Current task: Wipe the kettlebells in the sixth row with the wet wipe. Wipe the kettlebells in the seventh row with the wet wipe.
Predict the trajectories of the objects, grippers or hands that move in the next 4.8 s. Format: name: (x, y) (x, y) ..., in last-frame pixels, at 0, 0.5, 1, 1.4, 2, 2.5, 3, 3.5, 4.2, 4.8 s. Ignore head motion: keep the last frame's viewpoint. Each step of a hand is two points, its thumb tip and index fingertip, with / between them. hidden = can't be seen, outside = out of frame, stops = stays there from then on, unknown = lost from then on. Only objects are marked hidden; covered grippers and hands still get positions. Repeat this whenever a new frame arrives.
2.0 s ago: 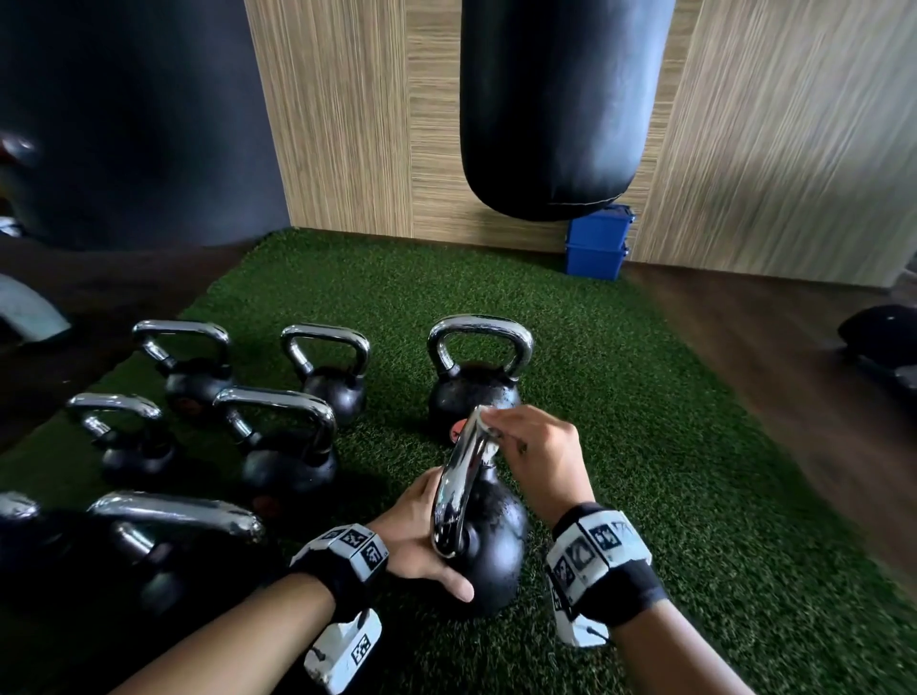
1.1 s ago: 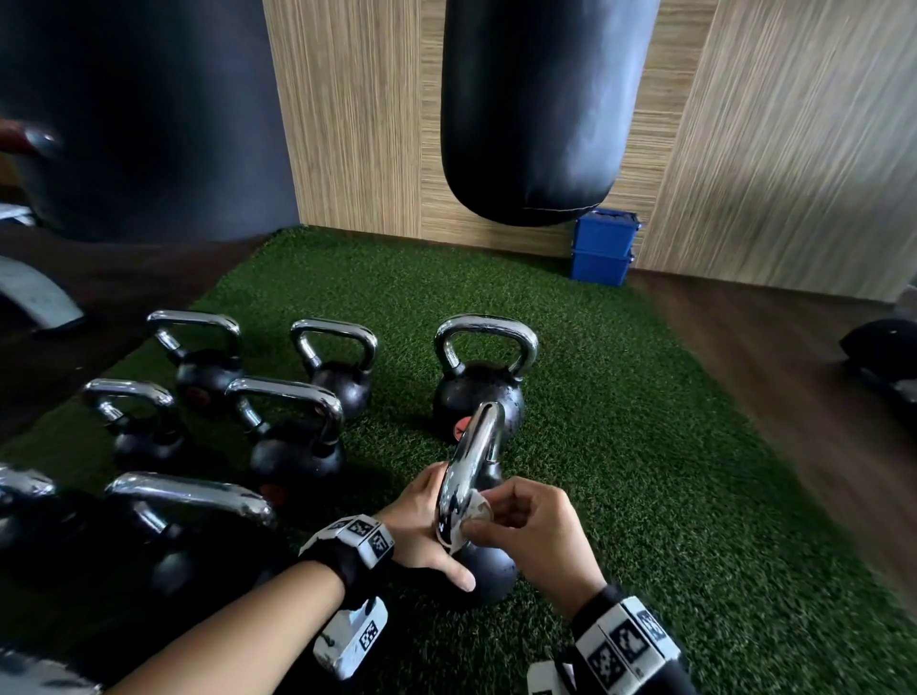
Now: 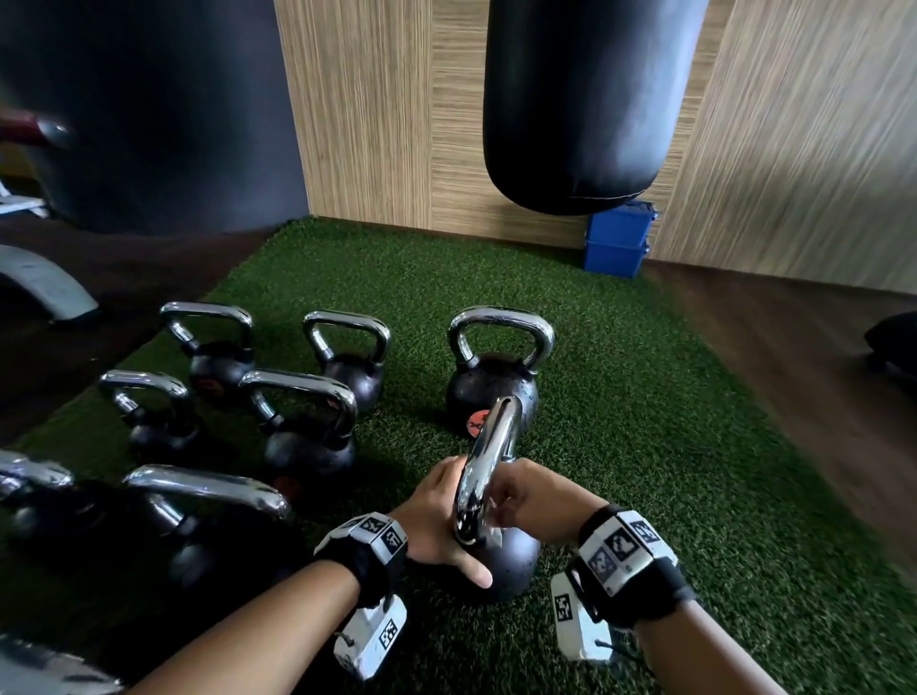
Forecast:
white wet wipe: (496, 518) (499, 500) (514, 436) (519, 423) hidden hidden hidden hidden (548, 375) (519, 289)
black kettlebell with chrome handle: (493, 516) (493, 516) (493, 516) (493, 516) (493, 516) (488, 511) (487, 510) (486, 509) (484, 481) (484, 481)
left hand: (490, 580)/(481, 461) (489, 582)/(483, 466) (490, 581)/(473, 455) (492, 579)/(474, 467) (487, 583)/(484, 493) (508, 515)/(476, 466) (455, 493)/(484, 434) (444, 450)/(476, 420) (471, 363)/(473, 356) (468, 353)/(471, 351)
right hand: (488, 519)/(480, 517) (484, 497)/(464, 482) (490, 452)/(509, 439) (509, 432)/(525, 428) (513, 437)/(521, 445) (503, 420)/(488, 391) (531, 432)/(528, 422) (544, 470)/(551, 468) (534, 385)/(546, 365) (511, 304)/(511, 282)

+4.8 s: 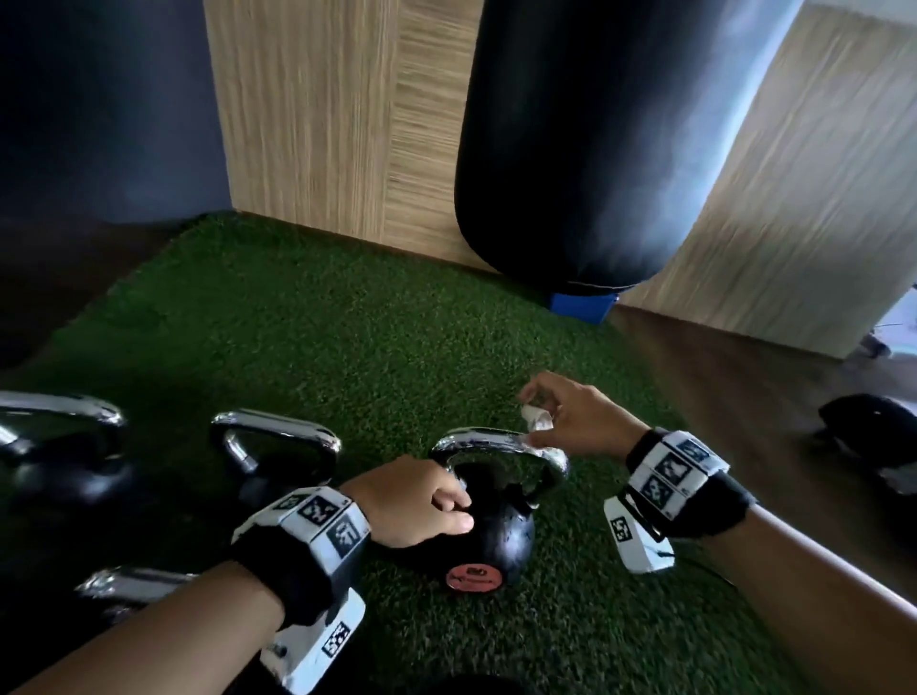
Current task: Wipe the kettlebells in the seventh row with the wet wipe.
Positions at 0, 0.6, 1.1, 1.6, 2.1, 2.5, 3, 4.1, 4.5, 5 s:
white wet wipe: (536, 417) (549, 430) (511, 458) (536, 463) (559, 476) (561, 485) (542, 505) (551, 471) (515, 434) (503, 450)
left hand: (468, 522)/(466, 504) (513, 543)/(519, 463) (512, 621)/(502, 488) (508, 614)/(504, 482) (515, 607)/(505, 480) (516, 598)/(506, 480) (512, 588)/(503, 479) (546, 455)/(555, 441) (510, 425)/(508, 412) (510, 434)/(506, 428)
right hand: (525, 440)/(523, 404) (543, 435)/(540, 414) (514, 438)/(505, 435) (550, 450)/(532, 446) (563, 471)/(565, 453) (558, 488)/(564, 466) (534, 507)/(540, 488) (557, 477)/(588, 441) (516, 502)/(525, 494) (516, 501)/(525, 494)

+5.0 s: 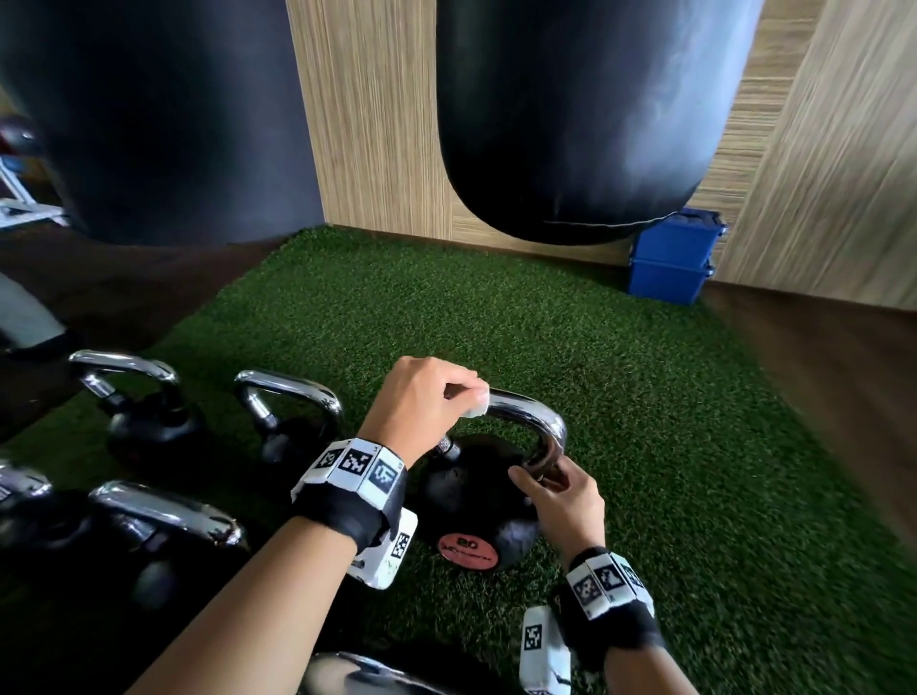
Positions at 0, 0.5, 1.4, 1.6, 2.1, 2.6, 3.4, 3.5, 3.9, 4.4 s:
white wet wipe: (477, 404) (438, 393) (427, 450) (431, 452) hidden hidden (493, 373) (494, 372) (477, 432) (470, 502)
left hand: (483, 387)/(483, 382) (439, 383)/(439, 369) (432, 449)/(434, 444) (435, 445)/(423, 469) (472, 418)/(474, 433) (480, 417)/(478, 430) (491, 374)/(488, 369) (491, 377)/(486, 376) (475, 434)/(470, 426) (467, 514)/(468, 488)
right hand: (512, 470)/(528, 465) (512, 469)/(529, 462) (506, 483)/(524, 463) (507, 486)/(527, 469) (527, 522)/(499, 511) (499, 457)/(506, 446) (502, 448)/(509, 440) stops

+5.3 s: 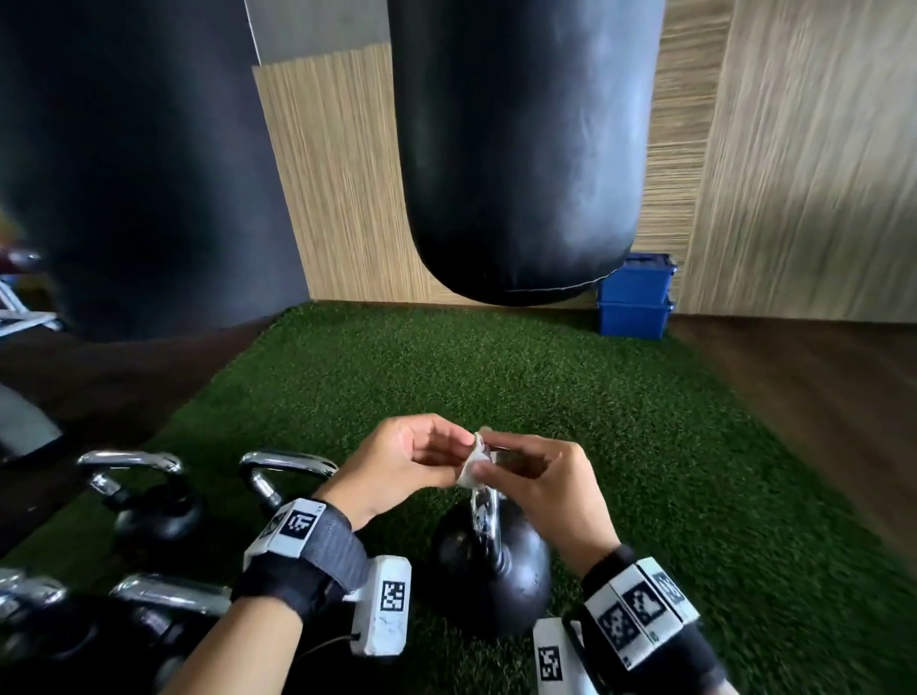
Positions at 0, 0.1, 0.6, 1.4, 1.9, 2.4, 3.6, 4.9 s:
white wet wipe: (474, 463) (482, 470) (542, 491) (506, 482) (506, 458) (496, 435) (486, 561) hidden
left hand: (459, 483)/(469, 449) (464, 498)/(472, 455) (509, 600)/(502, 510) (490, 581)/(489, 540) (488, 599)/(485, 541) (489, 603)/(488, 524) (489, 601)/(486, 536) (484, 601)/(487, 510)
right hand: (472, 469)/(482, 437) (480, 475)/(492, 445) (535, 497)/(542, 480) (502, 476)/(511, 467) (501, 454)/(508, 442) (500, 449)/(496, 431) (477, 576)/(492, 542) (478, 528)/(461, 517)

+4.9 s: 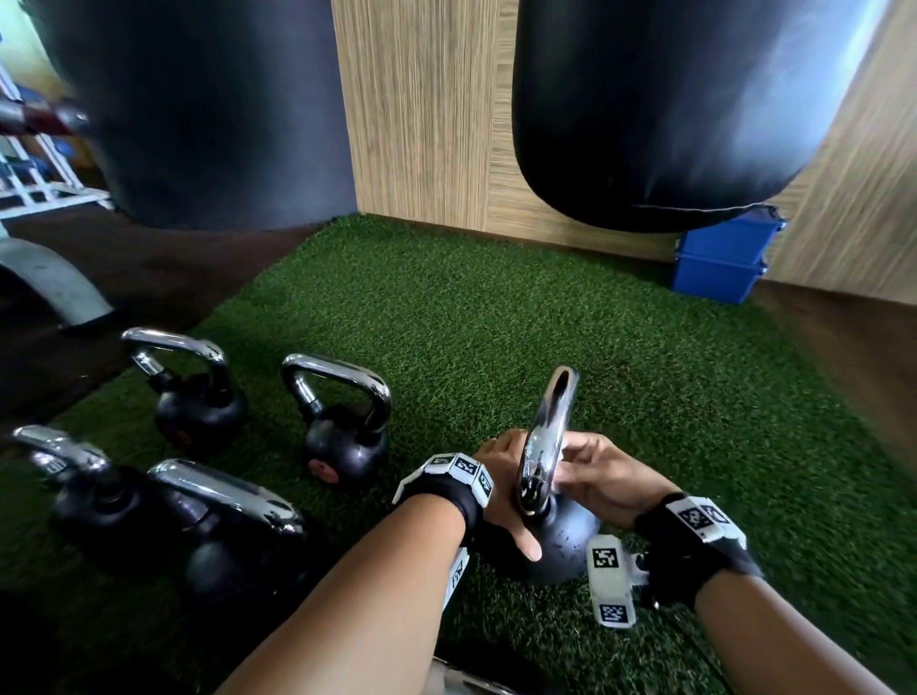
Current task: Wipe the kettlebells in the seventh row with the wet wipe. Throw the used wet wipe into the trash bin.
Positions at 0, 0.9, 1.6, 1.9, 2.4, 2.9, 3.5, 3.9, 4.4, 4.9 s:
white wet wipe: hidden (574, 399) (581, 407) (584, 410) hidden hidden hidden (610, 440) hidden hidden
left hand: (531, 549)/(542, 456) (535, 553)/(533, 441) (538, 556)/(543, 446) (515, 528)/(525, 450) (557, 470)/(536, 433) (503, 432)/(562, 382) (497, 407)/(511, 393) (478, 359)/(514, 318) unknown
right hand: (546, 475)/(523, 459) (561, 407)/(578, 399) (565, 413)/(569, 427) (572, 412)/(591, 407) (572, 390)/(549, 366) (609, 432)/(615, 423) (611, 439)/(613, 440) (597, 417)/(617, 415) unknown

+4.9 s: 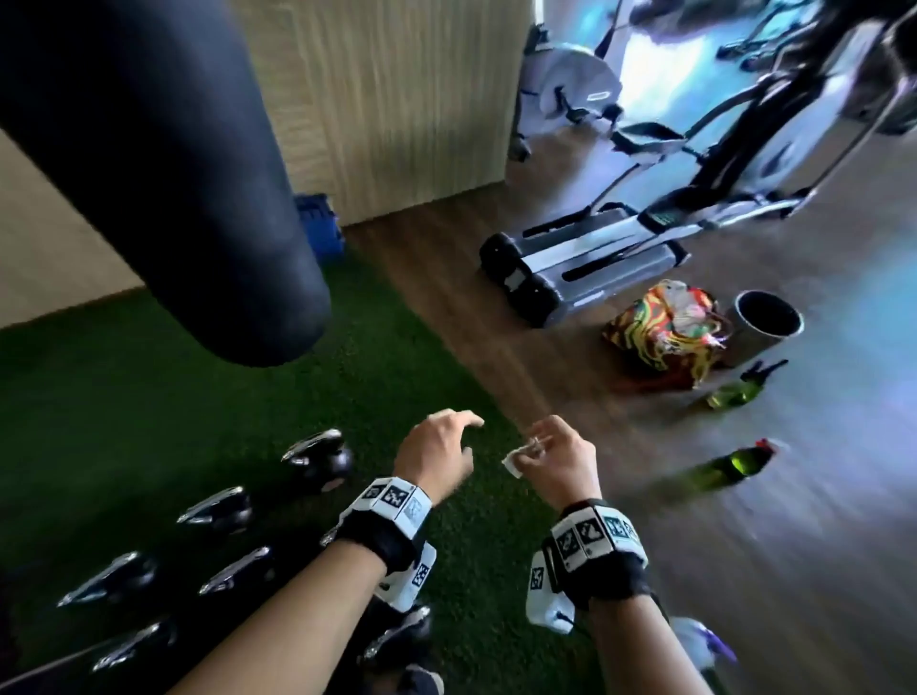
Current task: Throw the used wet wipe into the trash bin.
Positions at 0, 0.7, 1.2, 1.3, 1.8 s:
white wet wipe: (520, 457) outside outside outside outside
left hand: (466, 448)/(480, 419) outside outside outside outside
right hand: (513, 459)/(523, 440) outside outside outside outside

